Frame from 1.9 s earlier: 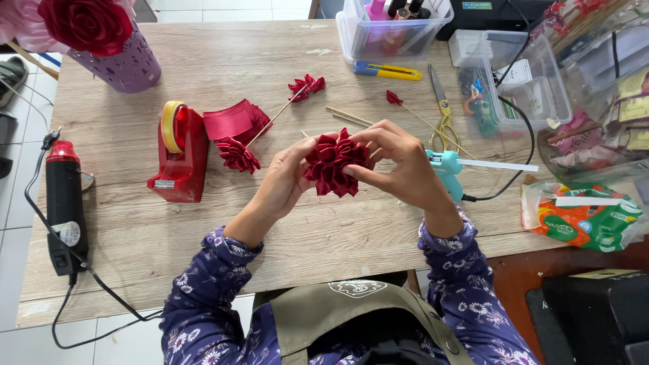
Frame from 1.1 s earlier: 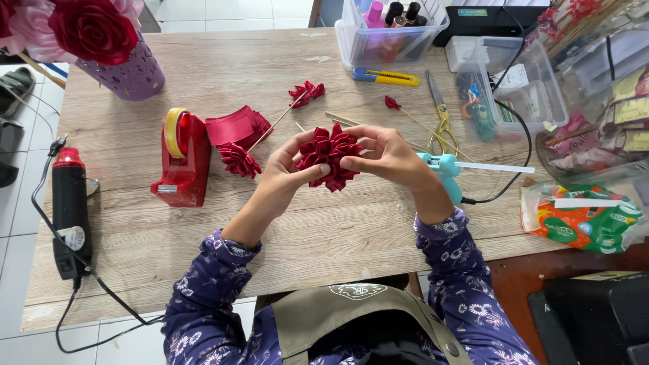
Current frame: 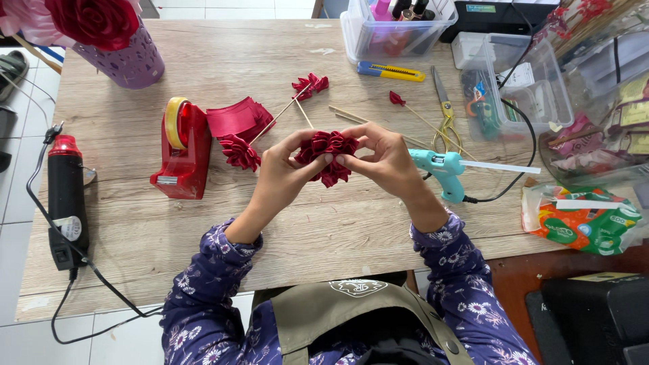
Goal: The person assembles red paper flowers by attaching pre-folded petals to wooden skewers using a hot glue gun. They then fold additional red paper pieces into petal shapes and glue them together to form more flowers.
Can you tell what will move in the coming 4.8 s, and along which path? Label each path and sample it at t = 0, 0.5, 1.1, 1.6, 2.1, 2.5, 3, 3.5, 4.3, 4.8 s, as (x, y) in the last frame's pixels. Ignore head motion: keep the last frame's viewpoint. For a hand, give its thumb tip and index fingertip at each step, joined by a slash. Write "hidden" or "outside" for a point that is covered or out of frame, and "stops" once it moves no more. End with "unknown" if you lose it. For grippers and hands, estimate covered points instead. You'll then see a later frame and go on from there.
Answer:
large red ribbon flower on a skewer: (328, 156) (329, 152) (336, 141) (336, 142) (333, 141) (332, 138) (343, 131) (328, 121) (328, 148) (327, 153)
left hand: (330, 157)/(323, 134) (329, 155)/(322, 123) (318, 159)/(309, 108) (320, 152)/(314, 110) (330, 154)/(311, 109) (324, 151)/(306, 109) (324, 163)/(307, 100) (328, 150)/(305, 92) (316, 130)/(326, 138) (315, 155)/(312, 124)
right hand: (338, 160)/(341, 135) (340, 158)/(344, 131) (345, 161)/(350, 110) (344, 165)/(356, 103) (343, 158)/(353, 118) (340, 156)/(353, 109) (360, 131)/(364, 101) (376, 135)/(372, 97) (345, 163)/(348, 132) (345, 166)/(345, 142)

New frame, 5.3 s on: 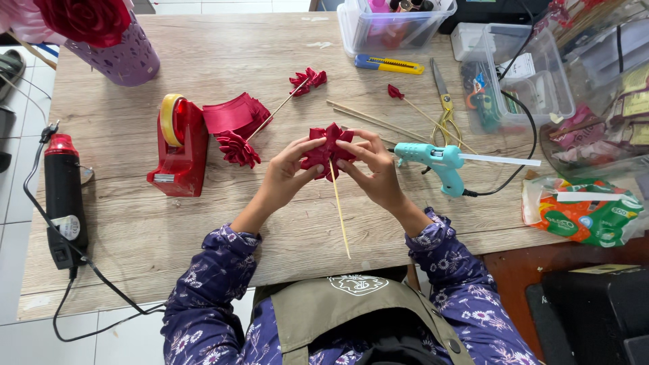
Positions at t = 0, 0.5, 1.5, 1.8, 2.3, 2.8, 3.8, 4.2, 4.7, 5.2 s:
large red ribbon flower on a skewer: (328, 152) (329, 154) (331, 125) (342, 132) (339, 157) (338, 151) (340, 142) (340, 146) (334, 149) (334, 154)
left hand: (328, 169)/(326, 141) (327, 170)/(327, 146) (321, 159)/(281, 122) (290, 144)/(320, 115) (330, 165)/(338, 123) (335, 152)/(326, 112) (329, 134)/(335, 119) (323, 139)/(331, 118) (339, 158)/(334, 128) (332, 154)/(334, 135)
right hand: (339, 161)/(340, 141) (339, 164)/(339, 146) (343, 164)/(341, 167) (344, 153)/(346, 151) (349, 140)/(341, 114) (335, 170)/(331, 127) (341, 154)/(342, 106) (336, 159)/(342, 118) (337, 166)/(336, 128) (335, 164)/(336, 132)

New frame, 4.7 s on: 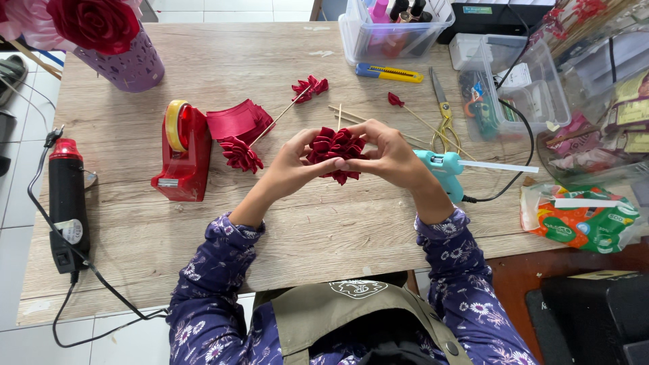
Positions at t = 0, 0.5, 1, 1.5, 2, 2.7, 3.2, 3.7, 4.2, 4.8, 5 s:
large red ribbon flower on a skewer: (337, 154) (337, 158) (339, 161) (338, 155) (337, 138) (338, 147) (336, 149) (335, 159) (332, 156) (341, 145) (347, 141)
left hand: (342, 163)/(336, 133) (335, 158)/(336, 140) (335, 163)/(337, 131) (335, 156)/(334, 130) (329, 134)/(327, 123) (330, 148)/(331, 130) (343, 162)/(333, 130) (347, 168)/(337, 142) (337, 152)/(332, 140) (301, 113)/(326, 119) (310, 149)/(319, 117)
right hand: (339, 170)/(339, 133) (338, 169)/(339, 137) (340, 164)/(340, 138) (340, 160)/(344, 123) (340, 156)/(342, 121) (343, 155)/(342, 125) (347, 157)/(342, 126) (349, 142)/(342, 137) (341, 152)/(337, 136) (352, 137)/(349, 116) (363, 131)/(359, 112)

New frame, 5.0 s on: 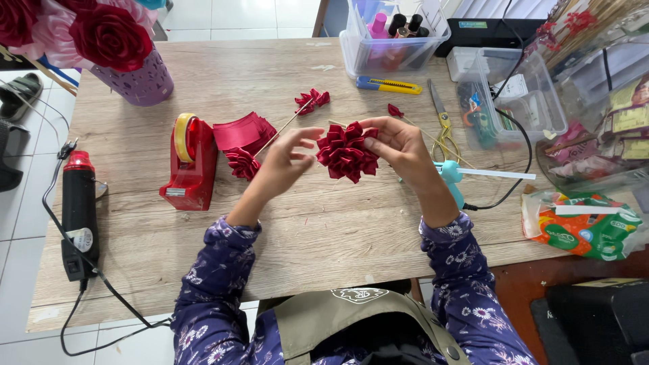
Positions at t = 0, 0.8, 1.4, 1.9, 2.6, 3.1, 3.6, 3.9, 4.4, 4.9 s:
large red ribbon flower on a skewer: (347, 151) (351, 142) (348, 138) (345, 139) (343, 164) (349, 171) (344, 169) (344, 175) stops
left hand: (312, 159)/(320, 129) (356, 174)/(350, 130) (345, 156)/(343, 146) (333, 160)/(333, 145) (352, 187)/(341, 122) (353, 204)/(334, 120) (354, 191)/(350, 134) (358, 199)/(354, 147) (361, 207)/(357, 140) (359, 212)/(349, 131)
right hand: (362, 141)/(358, 124) (382, 123)/(386, 113) (363, 162)/(364, 124) (359, 145)/(356, 125) (352, 216)/(361, 127) (356, 187)/(357, 141) (354, 186)/(353, 148) (347, 202)/(345, 174) (352, 188)/(346, 181) (356, 213)/(352, 154)

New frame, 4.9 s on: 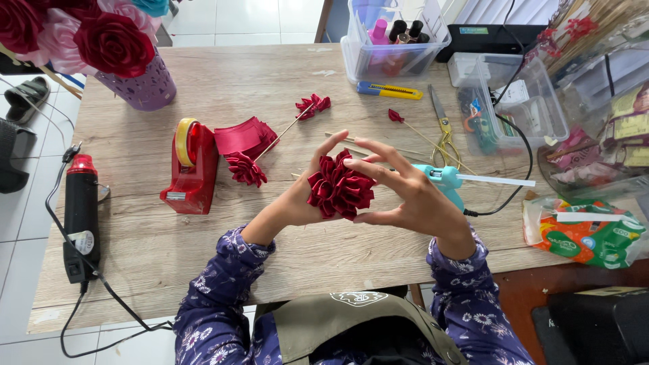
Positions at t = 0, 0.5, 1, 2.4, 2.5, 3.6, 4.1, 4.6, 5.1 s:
large red ribbon flower on a skewer: (340, 186) (341, 181) (343, 181) (341, 185) (332, 179) (329, 158) (334, 152) (338, 155) (340, 158)
left hand: (355, 218)/(345, 137) (348, 214)/(338, 131) (345, 217)/(350, 143) (359, 202)/(357, 151) (355, 195)/(348, 144) (306, 131)/(341, 146) (325, 153)/(325, 121) (334, 164)/(337, 132) (334, 166)/(339, 138)
right hand: (351, 219)/(347, 161) (353, 210)/(356, 148) (359, 203)/(356, 155) (348, 191)/(351, 160) (353, 183)/(363, 141) (339, 159)/(336, 148) (351, 151)/(350, 140) (350, 162)/(349, 133) (350, 166)/(349, 140)

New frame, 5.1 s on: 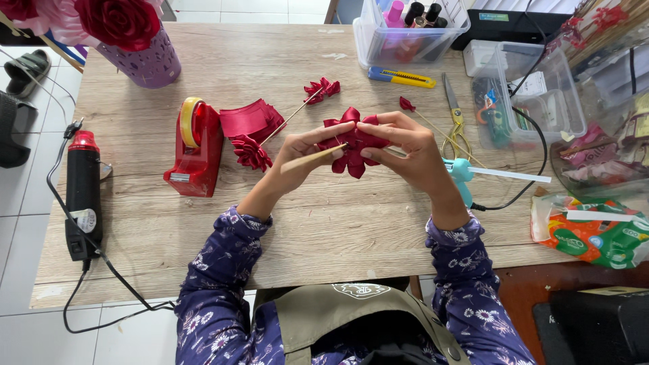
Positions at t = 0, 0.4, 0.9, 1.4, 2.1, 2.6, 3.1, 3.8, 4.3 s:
large red ribbon flower on a skewer: (352, 143) (350, 149) (347, 163) (334, 152) (329, 156) (334, 164) (337, 167) stops
smaller red ribbon flower on a skewer: (251, 153) (251, 153) (251, 153) (251, 159) (273, 166) (254, 161) stops
left hand: (345, 152)/(352, 122) (346, 155)/(349, 133) (314, 172)/(327, 151) (263, 174)/(248, 156) (277, 183)/(259, 163) (271, 166)/(243, 137) (333, 180)/(328, 148) (334, 180)/(328, 149) (327, 172)/(327, 147)
right hand: (362, 152)/(362, 124) (355, 155)/(355, 137) (357, 167)/(356, 154) (344, 151)/(340, 149) (341, 151)/(337, 153) (347, 156)/(343, 147) (352, 157)/(352, 144) (336, 185)/(342, 142) (343, 185)/(352, 133)

